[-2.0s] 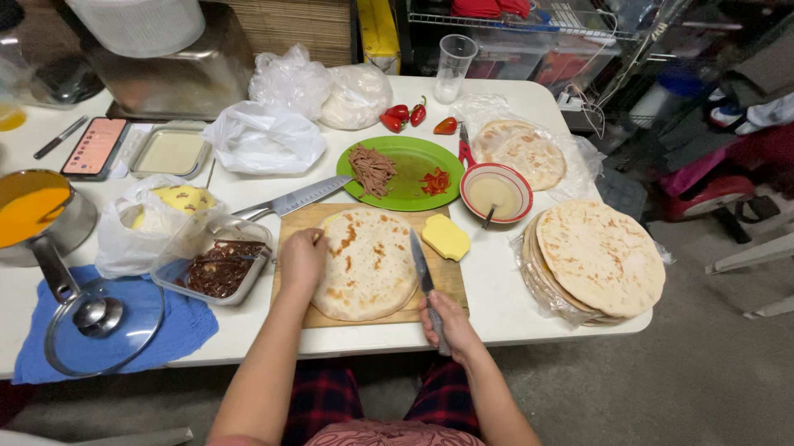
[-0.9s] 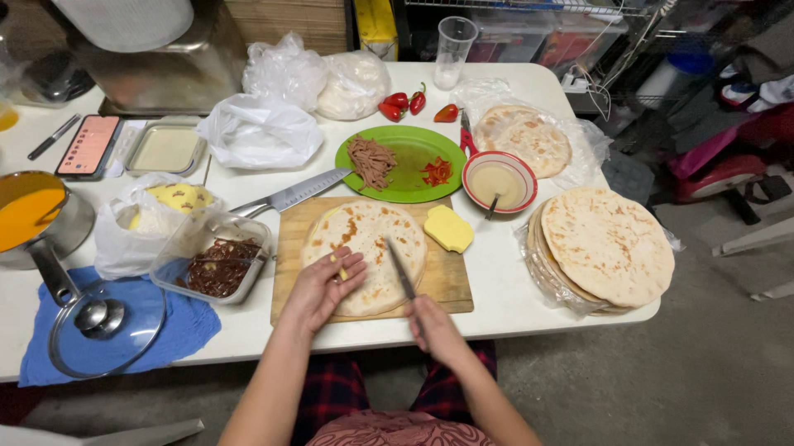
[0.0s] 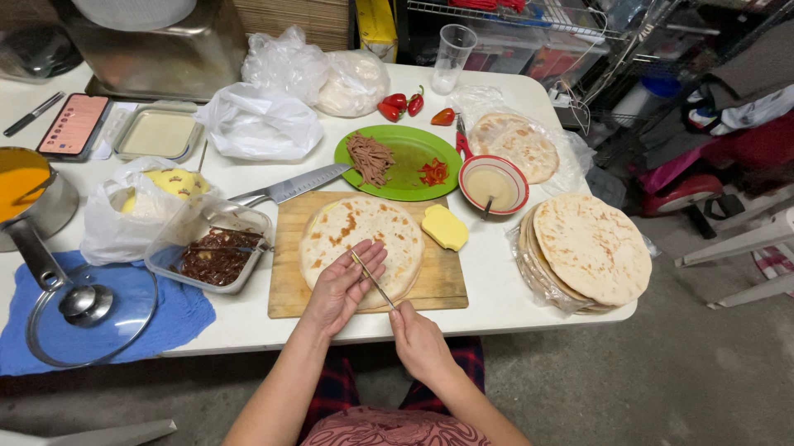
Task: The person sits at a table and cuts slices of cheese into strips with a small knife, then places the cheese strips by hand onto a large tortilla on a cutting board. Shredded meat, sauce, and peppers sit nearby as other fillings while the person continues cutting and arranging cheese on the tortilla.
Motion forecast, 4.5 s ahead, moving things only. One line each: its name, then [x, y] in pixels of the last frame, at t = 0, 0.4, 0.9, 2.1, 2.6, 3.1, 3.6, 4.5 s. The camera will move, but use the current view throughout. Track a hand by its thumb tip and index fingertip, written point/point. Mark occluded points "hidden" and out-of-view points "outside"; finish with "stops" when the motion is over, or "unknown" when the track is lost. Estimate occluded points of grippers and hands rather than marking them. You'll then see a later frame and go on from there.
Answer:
small steel knife: [390, 302] [395, 297] [402, 312] [399, 304] [414, 286] [415, 284] [397, 300] [409, 298]
thin yellow cheese strip: [360, 263] [364, 262] [358, 263] [371, 268] [303, 257] [300, 247] hidden hidden
left hand: [360, 264]/[370, 243] [359, 262]/[366, 244] [364, 268]/[374, 260] [365, 267]/[370, 260] [315, 260]/[313, 256] [311, 245]/[303, 243] [302, 266]/[315, 267] [302, 291]/[317, 280]
right hand: [393, 311]/[400, 318] [396, 306]/[408, 310] [412, 309]/[403, 330] [398, 311]/[410, 320] [417, 295]/[423, 302] [418, 294]/[423, 303] [405, 308]/[397, 326] [418, 295]/[406, 315]

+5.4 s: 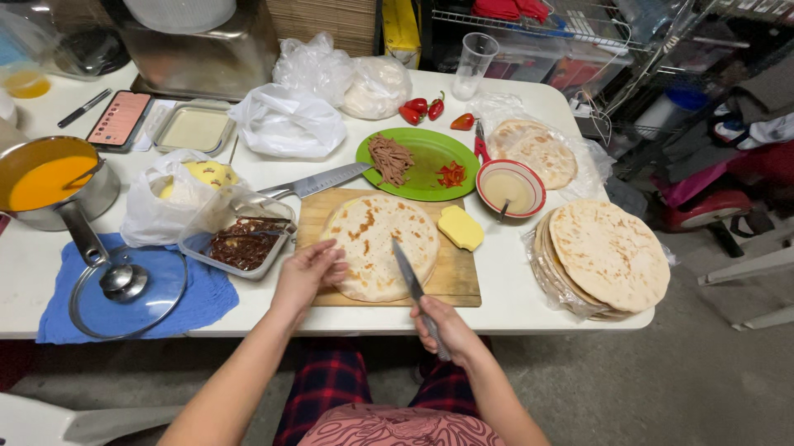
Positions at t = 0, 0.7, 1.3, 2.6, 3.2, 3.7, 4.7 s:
small steel knife: [418, 297] [432, 285] [437, 286] [499, 277] [498, 278] [497, 293] [492, 313]
large yellow cheese slice: [462, 227] [462, 227] [462, 227] [469, 231] [455, 202] [439, 269] [452, 286]
left hand: [333, 252]/[337, 241] [353, 267]/[362, 256] [365, 295]/[369, 291] [460, 248]/[475, 221] [449, 176]/[466, 179] [441, 267]/[450, 260] [458, 314]/[454, 272]
right hand: [425, 298]/[415, 316] [434, 296]/[430, 310] [439, 293]/[432, 307] [502, 281]/[486, 291] [501, 282]/[485, 291] [502, 304]/[499, 316] [495, 322]/[505, 333]

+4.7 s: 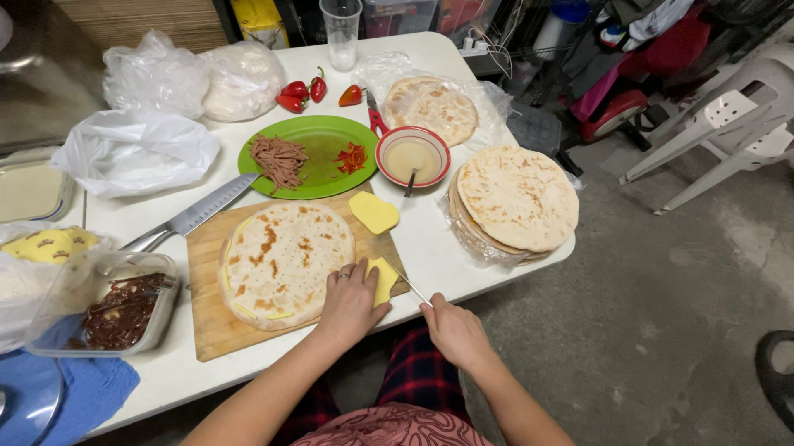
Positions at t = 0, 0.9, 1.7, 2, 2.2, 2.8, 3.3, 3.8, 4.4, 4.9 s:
small steel knife: [421, 296] [421, 292] [454, 297] [407, 304] [388, 309] [403, 295] [415, 292] [412, 295] [418, 296] [424, 299]
large yellow cheese slice: [376, 280] [381, 281] [380, 205] [371, 206] stops
thin yellow cheese strip: hidden hidden hidden hidden hidden [359, 264] [390, 251] [387, 251] [394, 253] hidden
left hand: [387, 308]/[372, 267] [386, 305]/[373, 255] [394, 222]/[373, 183] [371, 258]/[387, 247] [346, 265]/[361, 253] [351, 265]/[361, 253] [383, 253]/[390, 241] [384, 254]/[391, 240] [388, 257]/[392, 249] [383, 260]/[390, 241]
right hand: [424, 305]/[438, 311] [425, 298]/[434, 310] [460, 307]/[455, 319] [416, 313]/[408, 329] [394, 313]/[388, 333] [409, 305]/[405, 311] [418, 304]/[423, 308] [415, 306]/[423, 312] [419, 304]/[431, 311] [427, 310]/[432, 321]

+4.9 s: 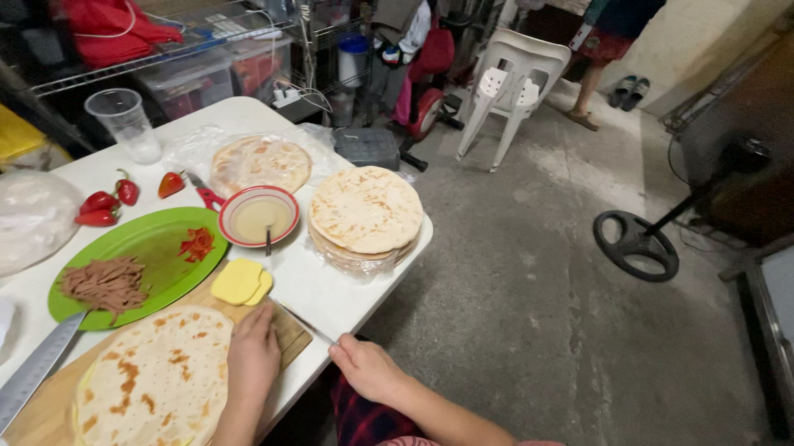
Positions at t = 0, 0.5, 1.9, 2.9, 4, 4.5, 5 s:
small steel knife: [326, 339] [298, 370] [274, 375] [289, 356] [273, 383] [292, 362] [308, 349]
left hand: [270, 325]/[269, 305] [235, 352]/[244, 333] [222, 365]/[225, 351] [216, 404]/[217, 401] [213, 358]/[222, 341] [229, 352]/[228, 345] [242, 355]/[233, 346]
right hand: [332, 348]/[344, 355] [307, 370]/[308, 393] [275, 383]/[291, 379] [297, 366]/[313, 367] [285, 381]/[285, 405] [300, 360]/[298, 383] [316, 346]/[312, 370]

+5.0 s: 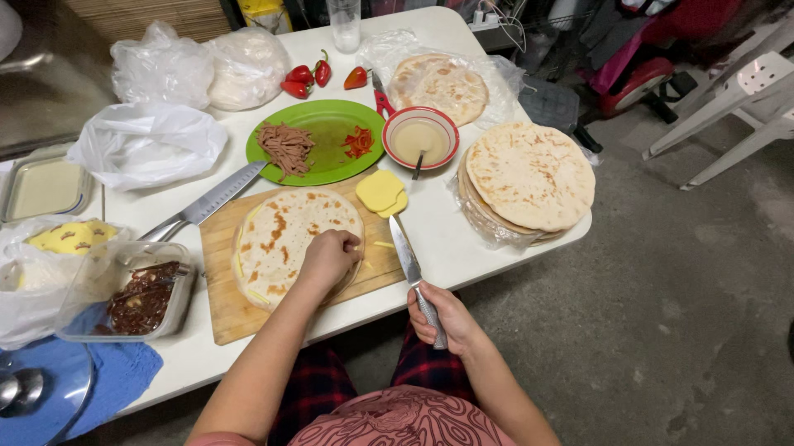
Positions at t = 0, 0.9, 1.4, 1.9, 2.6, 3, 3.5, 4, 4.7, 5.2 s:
small steel knife: [416, 281] [436, 281] [408, 279] [408, 283] [408, 274] [426, 246] stops
left hand: [359, 255]/[355, 244] [389, 239]/[390, 231] [373, 238]/[373, 228] [371, 242]/[376, 235] [369, 240]/[373, 235] [308, 183]/[309, 173] [286, 195]/[290, 187] [287, 197]/[291, 187] [283, 191]/[283, 191] [278, 189]/[279, 190]
right hand: [423, 282]/[411, 301] [442, 285]/[431, 301] [410, 290]/[415, 292] [408, 293]/[415, 295] [408, 286]/[420, 290] [429, 251]/[420, 264] stops

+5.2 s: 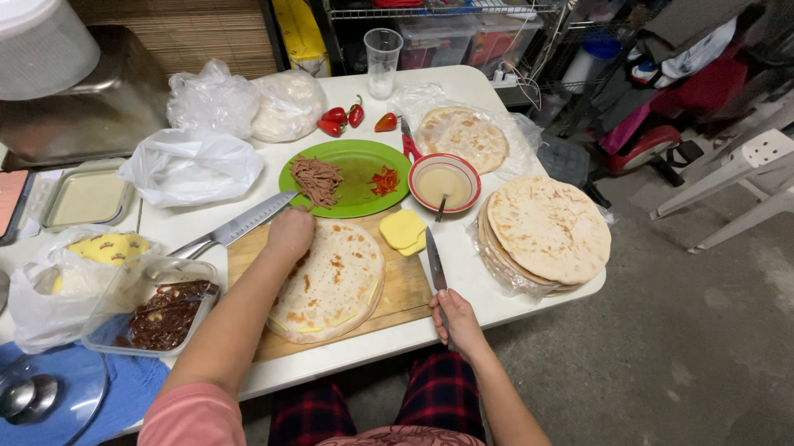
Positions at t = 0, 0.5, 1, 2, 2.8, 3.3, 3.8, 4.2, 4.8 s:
small steel knife: [440, 287] [439, 287] [396, 299] [438, 277] [440, 277] [442, 276] [442, 275] [441, 277] [449, 274]
left hand: [309, 220]/[309, 220] [309, 203]/[307, 189] [367, 248]/[378, 238] [339, 221]/[347, 221] [368, 272]/[370, 269] [389, 295]/[386, 295] [365, 228]/[365, 226] [362, 230]/[359, 228] [412, 231]/[384, 214]
right hand: [442, 292]/[434, 306] [440, 291]/[430, 305] [406, 300]/[395, 318] [441, 281]/[431, 295] [442, 280]/[432, 295] [444, 280]/[433, 294] [445, 280]/[434, 294] [445, 279]/[434, 294] [452, 279]/[438, 291]

